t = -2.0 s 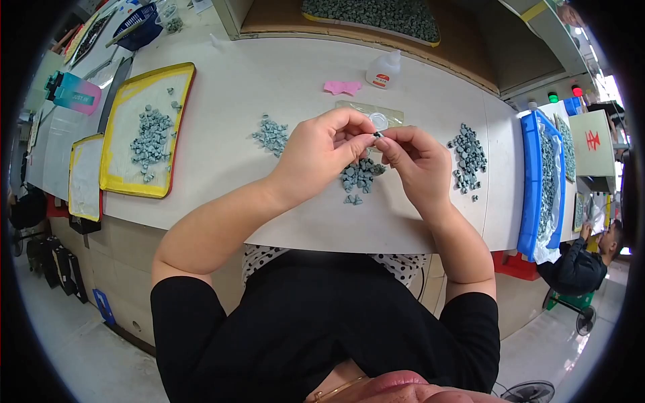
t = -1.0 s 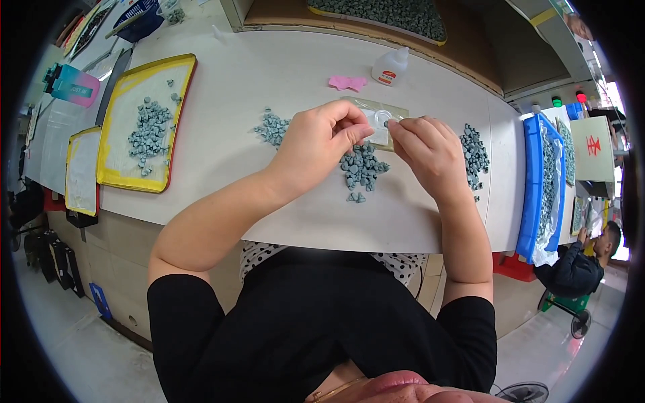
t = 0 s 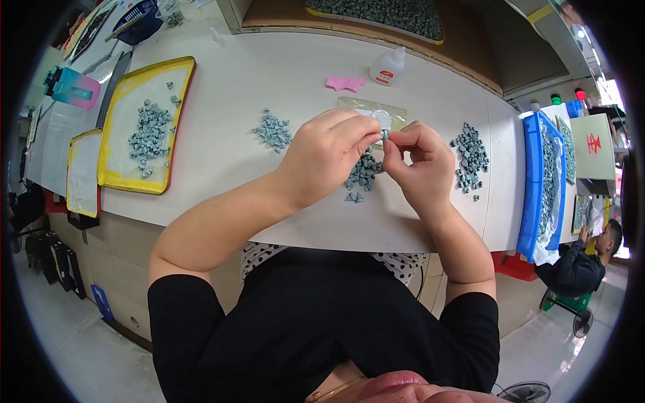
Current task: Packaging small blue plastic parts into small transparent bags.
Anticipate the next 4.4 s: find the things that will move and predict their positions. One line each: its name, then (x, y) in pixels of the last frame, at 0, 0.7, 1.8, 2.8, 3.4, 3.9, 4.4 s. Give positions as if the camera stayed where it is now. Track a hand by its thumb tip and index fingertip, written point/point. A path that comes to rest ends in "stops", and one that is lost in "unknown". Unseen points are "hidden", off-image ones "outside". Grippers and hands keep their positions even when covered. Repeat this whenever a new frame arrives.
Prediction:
small blue-grey plastic cap piece: hidden hidden (457, 136) hidden (429, 101) (419, 119) (416, 102)
left hand: (375, 136)/(374, 129) (380, 126)/(379, 136) (271, 113)/(271, 108) (270, 90)/(277, 75) (400, 104)/(399, 83) (416, 128)/(407, 125) (395, 105)/(386, 112)
right hand: (381, 144)/(388, 141) (435, 119)/(434, 113) (456, 144)/(459, 133) (472, 116)/(469, 104) (433, 112)/(432, 99) (420, 128)/(422, 118) (425, 115)/(423, 102)

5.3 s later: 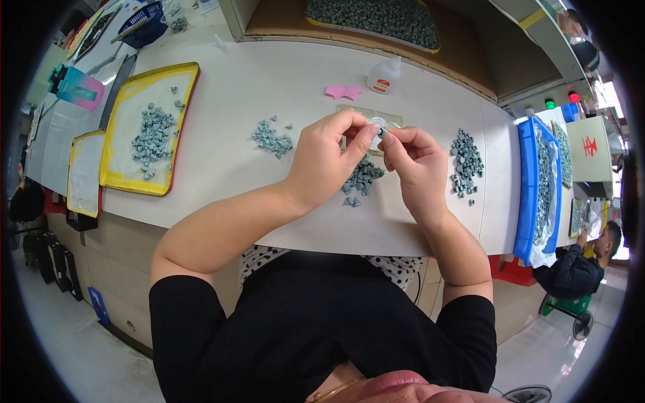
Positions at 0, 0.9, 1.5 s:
small blue-grey plastic cap piece: (384, 131) (404, 141) (418, 141)
small light blue plastic piece: (380, 132) (400, 141) (415, 140)
left hand: (374, 132)/(367, 133) (393, 145)/(394, 139) (393, 150)/(405, 136)
right hand: (386, 136)/(381, 136) (400, 147)/(409, 145) (416, 152)/(424, 146)

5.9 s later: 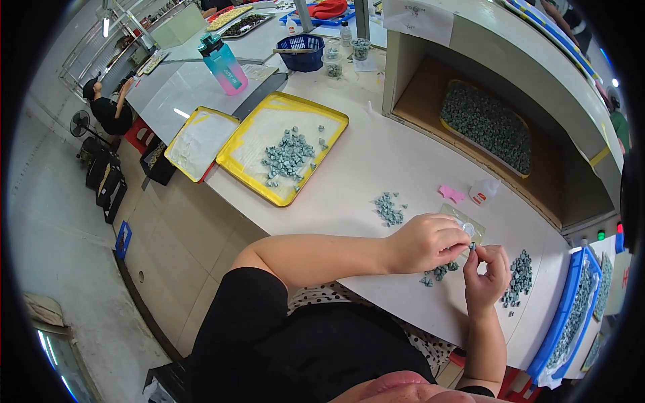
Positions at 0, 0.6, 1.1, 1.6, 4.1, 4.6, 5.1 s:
small blue-grey plastic cap piece: (474, 246) (473, 243) (471, 248) (454, 255) (429, 257) stops
small light blue plastic piece: (471, 246) (471, 243) (469, 247) (451, 255) (426, 257) stops
left hand: (459, 248)/(463, 243) (460, 246)/(462, 241) (456, 252)/(460, 245) (440, 262)/(439, 256) (412, 262)/(410, 256) stops
right hand: (472, 252)/(477, 249) (471, 249)/(476, 249) (470, 254)/(473, 253) (455, 262)/(458, 261) (432, 262)/(434, 263) stops

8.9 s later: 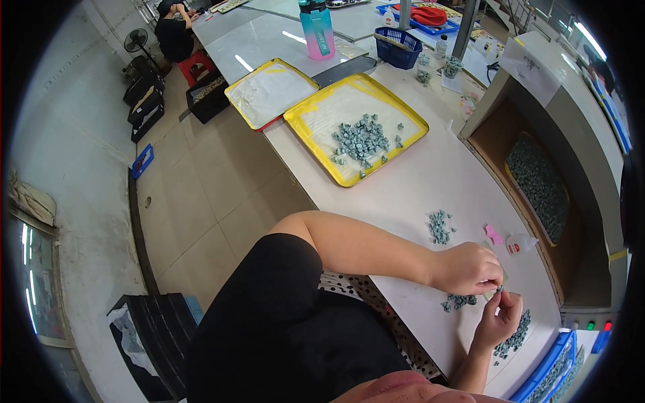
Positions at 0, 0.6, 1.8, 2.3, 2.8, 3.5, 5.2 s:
small blue-grey plastic cap piece: (501, 288) (500, 288) (499, 288) (497, 289) (498, 288) (496, 286) (515, 286)
small light blue plastic piece: (499, 287) (497, 287) (497, 287) (495, 288) (495, 287) (493, 285) (513, 285)
left hand: (491, 287)/(490, 283) (490, 287)/(489, 283) (489, 288)/(486, 283) (487, 287)/(486, 283) (487, 288)/(486, 283) (486, 287)/(485, 283) (511, 283)/(511, 282)
right hand: (497, 294)/(499, 295) (496, 294)/(498, 295) (494, 294)/(498, 291) (493, 293)/(497, 291) (492, 293)/(497, 290) (492, 293)/(496, 291) (513, 291)/(518, 288)

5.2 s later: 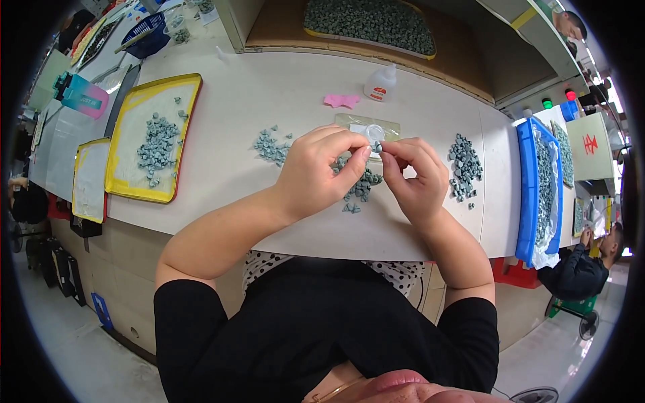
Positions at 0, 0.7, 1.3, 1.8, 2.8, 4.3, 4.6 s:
left hand: (364, 150)/(364, 149) (347, 170)/(341, 166) (253, 174)/(252, 161) (267, 162)/(266, 152) (330, 202)/(332, 186) (327, 196)/(328, 186) (324, 192)/(323, 181)
right hand: (384, 153)/(385, 146) (445, 159)/(446, 151) (443, 172)/(443, 165) (424, 153)/(424, 147) (366, 178)/(363, 164) (354, 180)/(351, 174) (366, 175)/(365, 171)

